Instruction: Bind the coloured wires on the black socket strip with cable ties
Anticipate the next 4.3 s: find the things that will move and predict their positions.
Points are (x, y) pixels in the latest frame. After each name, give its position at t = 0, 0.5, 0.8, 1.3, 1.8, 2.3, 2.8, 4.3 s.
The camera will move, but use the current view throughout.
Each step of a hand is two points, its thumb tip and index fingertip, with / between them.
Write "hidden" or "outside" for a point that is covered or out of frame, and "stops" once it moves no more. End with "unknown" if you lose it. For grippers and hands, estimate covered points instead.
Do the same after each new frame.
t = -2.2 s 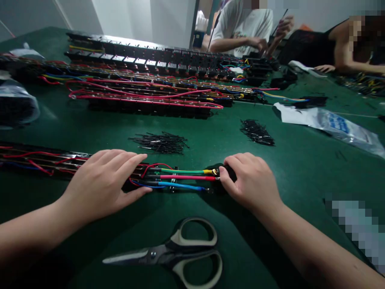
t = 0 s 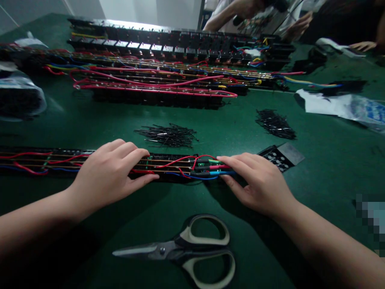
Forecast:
black socket strip with coloured wires: (134, 165) (135, 167) (135, 168) (133, 169) (134, 168) (135, 171) (134, 170) (137, 172)
black cable tie: hidden hidden hidden hidden hidden (159, 140) (155, 131) (187, 164)
left hand: (156, 175)/(146, 158) (155, 178)/(147, 160) (156, 177)/(148, 161) (156, 159)/(146, 157) (170, 140)/(153, 146) (162, 140)/(157, 145) (159, 128)/(154, 134) (193, 160)/(182, 168)
right hand: (224, 173)/(218, 160) (223, 177)/(220, 165) (221, 176)/(219, 165) (222, 178)/(220, 168) (224, 177)/(221, 168) (223, 178)/(221, 168) (222, 178)/(219, 169) (221, 175)/(220, 172)

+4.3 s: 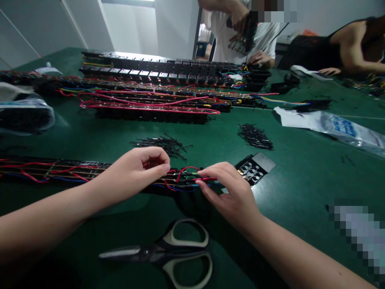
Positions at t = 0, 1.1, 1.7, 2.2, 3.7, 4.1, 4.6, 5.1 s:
black cable tie: (169, 169) (190, 181) (195, 191) (182, 183) (178, 186) hidden hidden hidden
left hand: (173, 165)/(166, 173) (173, 174)/(175, 178) (180, 189)/(180, 172) (175, 187)/(176, 175) (172, 183)/(176, 173) (169, 182)/(173, 174) (171, 182)/(174, 175) (174, 184)/(175, 174)
right hand: (199, 179)/(198, 176) (207, 184)/(203, 183) (208, 200)/(199, 197) (192, 184)/(188, 188) (181, 196)/(179, 196) (182, 196)/(176, 196) (185, 192)/(179, 190) (185, 191)/(178, 190)

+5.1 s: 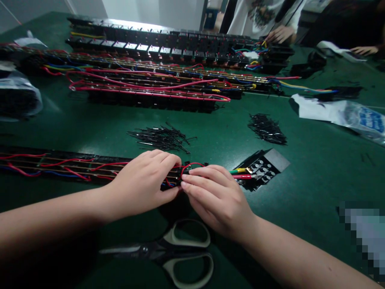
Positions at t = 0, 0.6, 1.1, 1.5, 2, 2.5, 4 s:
black socket strip with coloured wires: (128, 172) (132, 171) (131, 171) (132, 171) (133, 170) (134, 171) (136, 172)
left hand: (176, 181)/(177, 170) (176, 181)/(184, 163) (175, 178)/(184, 162) (177, 179)/(182, 169) (178, 183)/(187, 165) (185, 182)/(192, 162) (184, 165)/(195, 166)
right hand: (187, 191)/(181, 189) (190, 186)/(181, 186) (188, 188)/(184, 188) (190, 185)/(188, 187) (190, 184)/(189, 190) (191, 179)/(188, 183) (196, 170)/(192, 170)

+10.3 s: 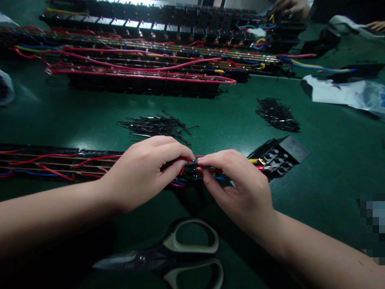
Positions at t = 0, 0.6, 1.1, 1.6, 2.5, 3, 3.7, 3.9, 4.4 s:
left hand: (183, 157)/(191, 161) (184, 159)/(193, 162) (184, 163)/(196, 163) (186, 164)/(196, 166) (184, 159)/(194, 163) (188, 164)/(195, 166) stops
right hand: (204, 166)/(198, 165) (201, 168)/(200, 171) (201, 168)/(198, 174) (201, 167)/(198, 172) (198, 169)/(194, 170) (201, 167)/(197, 171) stops

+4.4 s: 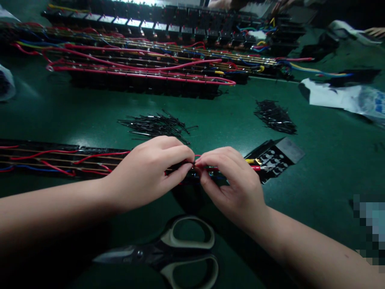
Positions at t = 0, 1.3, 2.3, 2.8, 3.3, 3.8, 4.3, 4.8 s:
black cable tie: (194, 162) (187, 154) (184, 154) (188, 151) (184, 151) stops
left hand: (188, 161)/(191, 164) (182, 152)/(186, 156) (180, 146)/(181, 151) (185, 155)/(185, 156) (183, 151)/(183, 157) (183, 149)/(182, 155) (184, 152)/(184, 157) (186, 150)/(183, 154)
right hand: (201, 166)/(197, 169) (195, 169)/(185, 161) (194, 167)/(185, 161) (195, 168)/(185, 162) (193, 172)/(185, 162) (195, 173)/(186, 164) stops

